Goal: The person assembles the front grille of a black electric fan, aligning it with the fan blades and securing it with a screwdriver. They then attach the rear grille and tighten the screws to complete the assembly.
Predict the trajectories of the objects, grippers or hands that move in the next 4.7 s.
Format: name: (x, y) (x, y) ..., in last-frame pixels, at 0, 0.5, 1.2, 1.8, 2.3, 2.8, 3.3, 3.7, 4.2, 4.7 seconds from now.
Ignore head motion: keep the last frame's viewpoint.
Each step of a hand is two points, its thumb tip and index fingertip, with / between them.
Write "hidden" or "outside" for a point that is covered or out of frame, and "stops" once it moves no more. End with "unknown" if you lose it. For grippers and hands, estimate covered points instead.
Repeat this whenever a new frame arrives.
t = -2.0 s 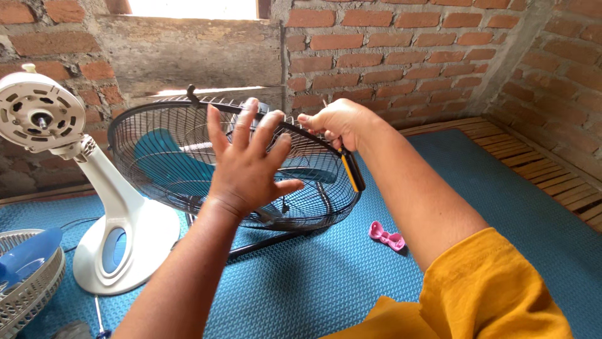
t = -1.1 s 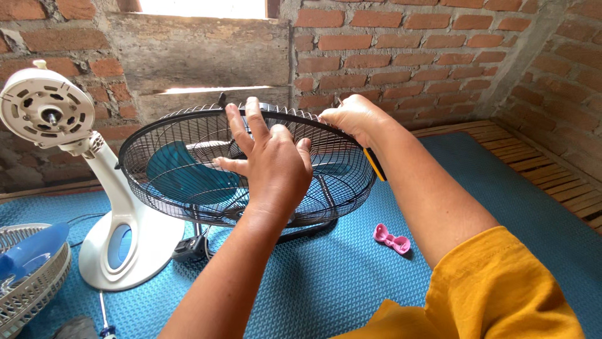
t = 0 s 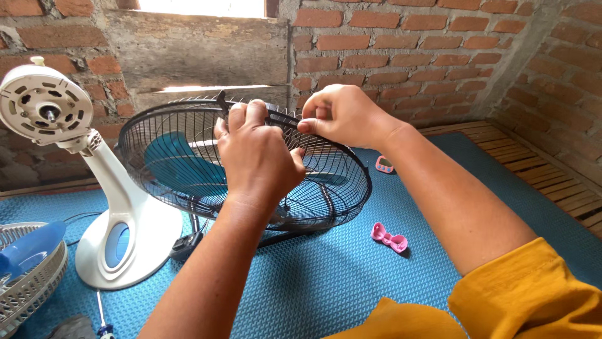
black electric fan with wire grille: (245, 169) (243, 169) (248, 166) (252, 157) (257, 158) (258, 153) (257, 152) (260, 155) (263, 160) (260, 152)
yellow and black screwdriver: hidden hidden hidden (404, 181) (392, 195) (395, 203) (395, 203) (401, 200) (399, 202) (395, 205)
left hand: (301, 153)/(278, 149) (294, 167)/(274, 157) (304, 153)/(288, 149) (320, 139)/(288, 130) (321, 129)/(284, 121) (317, 116)/(283, 103) (314, 113)/(278, 108) (289, 92)/(281, 91) (283, 94)/(270, 80) (261, 119)/(213, 84)
right hand: (306, 127)/(305, 115) (298, 123)/(298, 111) (322, 109)/(327, 107) (362, 134)/(365, 135) (375, 135)/(379, 155) (373, 138)/(379, 162) (373, 135)/(383, 161) (377, 132)/(379, 151) (377, 134)/(378, 153) (384, 140)/(377, 161)

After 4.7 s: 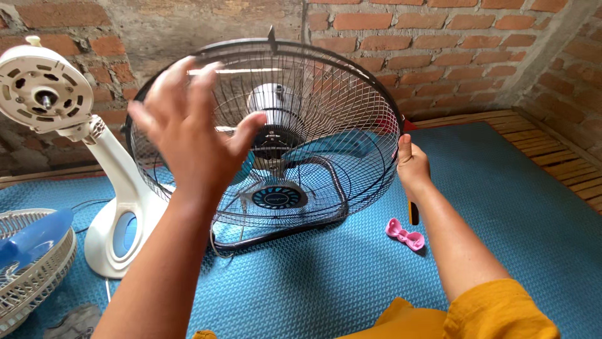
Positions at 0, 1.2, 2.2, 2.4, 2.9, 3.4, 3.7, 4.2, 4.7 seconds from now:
black electric fan with wire grille: (267, 147) (278, 151) (281, 170) (283, 177) (275, 188) (274, 200) (263, 203) (271, 202) (276, 193)
yellow and black screwdriver: (413, 207) (407, 205) (417, 227) (415, 244) (364, 204) (241, 162) (191, 160) (168, 185) (126, 203)
left hand: (267, 114)/(213, 73) (153, 164)/(150, 167) (148, 152)/(147, 176) (138, 165)/(147, 186) (130, 179)/(142, 200) (134, 190)/(138, 183) (177, 185)/(166, 134) (197, 179)/(202, 144) (126, 203)/(131, 201)
right hand: (404, 135)/(395, 158) (412, 139)/(392, 151) (410, 162)/(405, 169) (411, 172)/(408, 175) (226, 205)/(256, 177) (160, 215)/(162, 213) (133, 240)/(170, 228) (124, 234)/(163, 203) (191, 229)/(212, 165)

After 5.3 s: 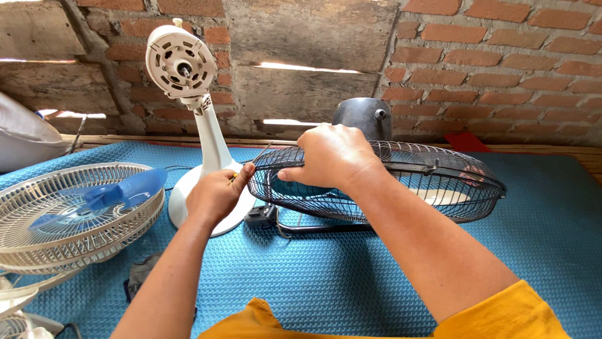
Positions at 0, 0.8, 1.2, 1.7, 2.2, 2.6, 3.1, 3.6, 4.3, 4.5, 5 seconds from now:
yellow and black screwdriver: (237, 173) (239, 166) (241, 158) (241, 156) (238, 159) (234, 159) (219, 172) (234, 171) (238, 175) (241, 174) (236, 183)
left hand: (253, 166)/(239, 195) (244, 164)/(241, 165) (246, 156)/(240, 176) (246, 156)/(240, 177) (244, 158)/(235, 181) (232, 152)/(237, 172) (237, 163)/(239, 161) (255, 172)/(246, 170) (264, 197)/(247, 176) (264, 198)/(241, 180) (263, 202)/(242, 173)
right hand: (280, 180)/(308, 155) (272, 178)/(302, 159) (270, 177)/(302, 160) (270, 176)/(300, 156) (270, 177)/(300, 156) (267, 177)/(297, 158) (260, 159)/(296, 165) (276, 162)/(304, 160) (283, 209)/(292, 157) (295, 201)/(299, 169) (292, 198)/(289, 170)

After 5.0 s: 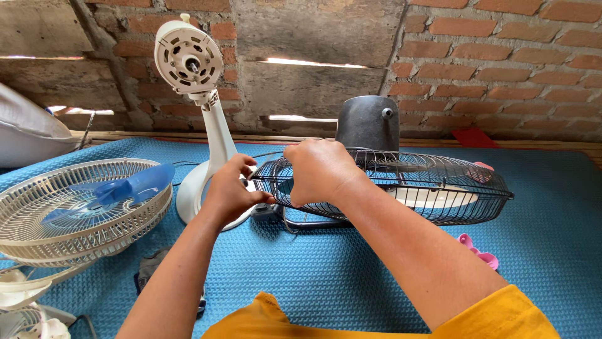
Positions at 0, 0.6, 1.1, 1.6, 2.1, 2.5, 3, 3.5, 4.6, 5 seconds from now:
black electric fan with wire grille: (380, 179) (379, 182) (369, 183) (370, 188) (372, 185) stops
yellow and black screwdriver: (245, 181) (256, 163) (254, 162) (253, 162) (251, 161) (251, 158) (251, 158) (228, 169) (238, 167) (240, 168)
left hand: (272, 200)/(251, 171) (259, 166)/(258, 191) (229, 136)/(227, 139) (214, 174)/(216, 166) (239, 159)/(249, 184) (260, 160)/(247, 188) (259, 161)/(243, 186) (243, 166)/(244, 173) (255, 166)/(255, 170) (262, 167)/(255, 155)
right hand: (303, 196)/(299, 168) (295, 192)/(292, 173) (276, 171)/(271, 168) (272, 176)/(273, 161) (274, 188)/(282, 169) (282, 181)/(286, 170) (286, 177)/(287, 171) (258, 176)/(272, 166) (275, 173)/(287, 170) (275, 168)/(285, 162)

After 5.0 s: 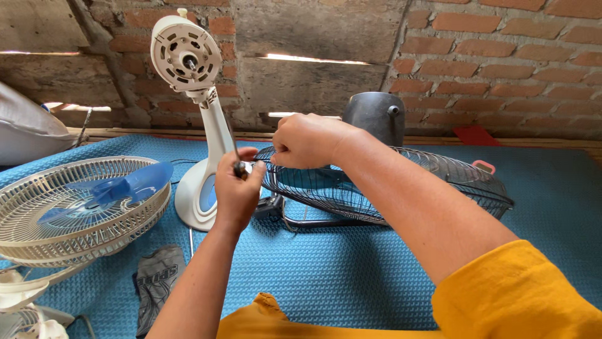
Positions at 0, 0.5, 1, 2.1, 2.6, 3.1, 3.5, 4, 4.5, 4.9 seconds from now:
black electric fan with wire grille: (374, 181) (359, 182) (356, 178) (378, 159) (380, 164) (381, 162) (379, 167) (374, 154) (376, 156) (382, 159)
yellow and black screwdriver: (240, 166) (240, 154) (227, 144) (365, 124) (372, 133) (372, 152) (379, 145) (345, 98) (350, 89) (319, 90)
left hand: (263, 164)/(255, 152) (261, 151)/(260, 141) (239, 136)/(242, 128) (383, 110)/(369, 80) (403, 143)/(358, 137) (402, 163)/(358, 155) (407, 152)/(364, 145) (385, 120)/(345, 107) (375, 111)/(375, 101) (363, 90)/(355, 82)
right hand: (275, 165)/(285, 159) (318, 159)/(321, 131) (362, 190)/(363, 144) (397, 86)/(385, 79) (394, 101)/(381, 82) (397, 113)/(383, 87) (397, 120)/(384, 98) (450, 141)/(425, 116) (465, 124)/(441, 111) (467, 122)/(445, 111)

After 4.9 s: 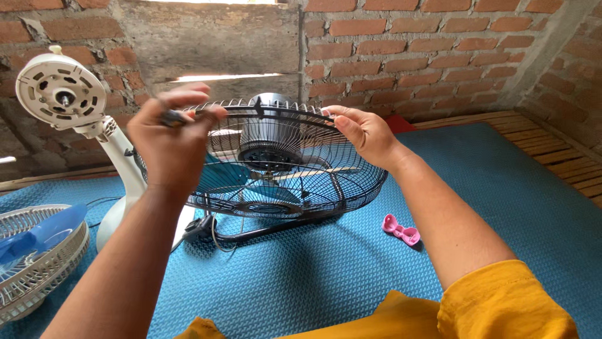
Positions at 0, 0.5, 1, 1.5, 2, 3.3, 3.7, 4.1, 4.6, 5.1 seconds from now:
black electric fan with wire grille: (265, 168) (264, 162) (260, 140) (252, 132) (243, 134) (255, 164) (272, 184) (265, 174) (261, 156) (263, 165)
yellow and black screwdriver: (169, 116) (205, 171) (194, 130) (185, 128) (173, 141) (155, 173) (313, 138) (308, 120) (254, 90) (280, 119)
left hand: (217, 109)/(207, 103) (216, 150)/(175, 182) (204, 108)/(165, 124) (202, 110)/(166, 114) (186, 127)/(160, 123) (176, 168)/(169, 172) (330, 161)/(300, 131) (326, 154)/(294, 130) (281, 128)/(253, 93) (309, 152)/(279, 126)
right hand: (337, 121)/(326, 112) (357, 117)/(340, 109) (342, 113)/(335, 103) (305, 73)/(302, 68) (279, 101)/(286, 93) (326, 135)/(321, 122) (339, 158)/(329, 138) (388, 131)/(366, 134) (361, 164)/(362, 141) (369, 179)/(375, 162)

